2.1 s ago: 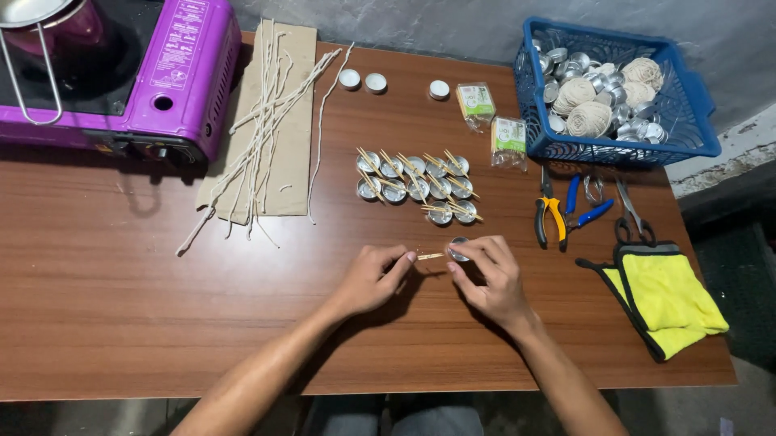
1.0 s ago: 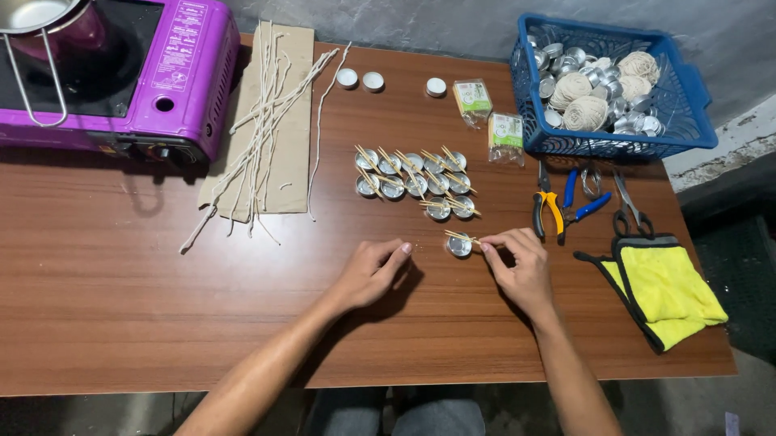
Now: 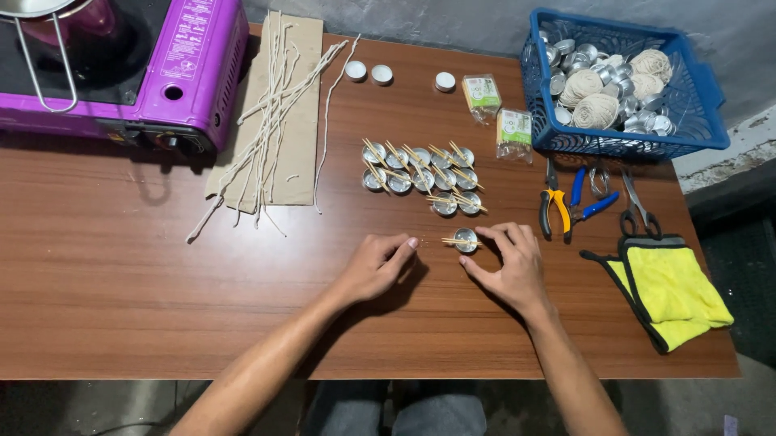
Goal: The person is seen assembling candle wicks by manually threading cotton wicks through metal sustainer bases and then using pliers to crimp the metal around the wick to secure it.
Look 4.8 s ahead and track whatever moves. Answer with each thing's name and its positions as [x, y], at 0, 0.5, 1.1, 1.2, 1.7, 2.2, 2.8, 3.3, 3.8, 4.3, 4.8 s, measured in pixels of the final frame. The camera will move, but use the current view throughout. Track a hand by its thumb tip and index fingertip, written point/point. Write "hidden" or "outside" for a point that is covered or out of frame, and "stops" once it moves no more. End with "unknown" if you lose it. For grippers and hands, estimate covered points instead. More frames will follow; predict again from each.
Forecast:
small metal tealight cup: [466, 240] [462, 240] [427, 234] [424, 233] [424, 232] [426, 230] [419, 211] [420, 204] stops
wooden toothpick wick holder: [461, 242] [457, 241] [423, 235] [419, 233] [420, 233] [422, 231] [414, 211] [415, 205] stops
left hand: [416, 241]/[407, 271] [403, 229]/[402, 258] [390, 211]/[403, 239] [394, 215]/[406, 239] [419, 260]/[425, 248] [409, 248]/[420, 241] [411, 232]/[417, 223] [410, 225]/[417, 214] [410, 222]/[416, 213] [402, 214]/[414, 211] [364, 192]/[364, 188]
right hand: [466, 257]/[478, 232] [464, 254]/[473, 237] [430, 247]/[439, 231] [428, 246]/[437, 229] [480, 236]/[481, 230] [475, 238]/[477, 236] [469, 241]/[471, 240] [464, 243]/[467, 243] [463, 244]/[466, 244] [465, 244]/[467, 244] [478, 238]/[479, 241]

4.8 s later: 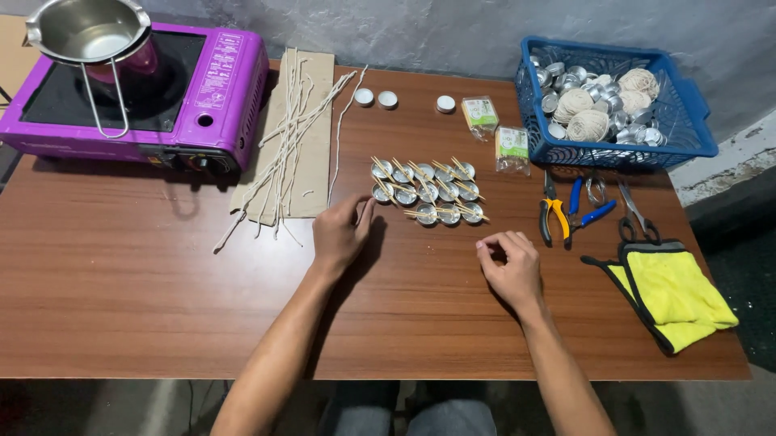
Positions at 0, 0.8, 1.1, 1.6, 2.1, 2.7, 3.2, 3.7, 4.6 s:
left hand: [372, 203]/[372, 200] [400, 224]/[402, 225] [402, 225]/[401, 226] [400, 223]/[401, 223] [403, 227]/[401, 226] [403, 228]/[405, 225] [408, 234]/[410, 229] [409, 233]/[415, 224] [383, 218]/[382, 217]
right hand: [480, 244]/[481, 248] [445, 219]/[445, 217] [441, 218]/[443, 219] [442, 217]/[443, 219] [448, 220]/[449, 224] [448, 221]/[447, 224] [447, 227]/[453, 230] [461, 227]/[469, 235] [541, 210]/[559, 212]

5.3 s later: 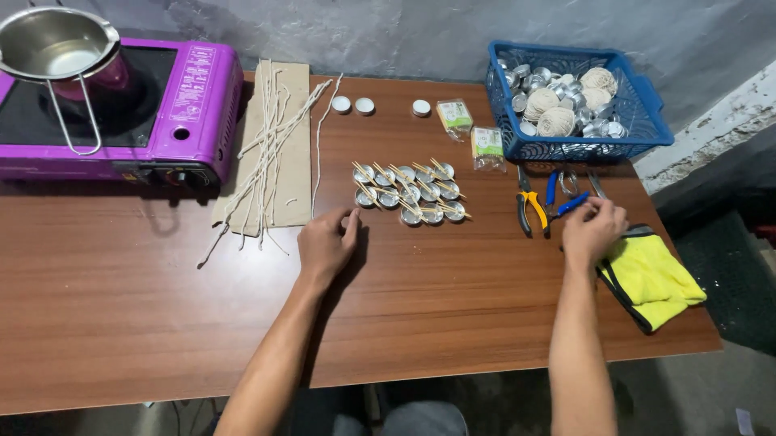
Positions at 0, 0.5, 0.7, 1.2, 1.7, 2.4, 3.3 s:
left hand: [355, 213]/[355, 214] [298, 206]/[298, 203] [281, 206]/[279, 195] [272, 201]/[270, 203] [266, 207]/[266, 207] [263, 209]/[262, 195] [259, 218]/[261, 215]
right hand: [590, 209]/[590, 204] [606, 214]/[618, 219] [604, 214]/[618, 220] [603, 213]/[617, 220] [601, 218]/[619, 222] stops

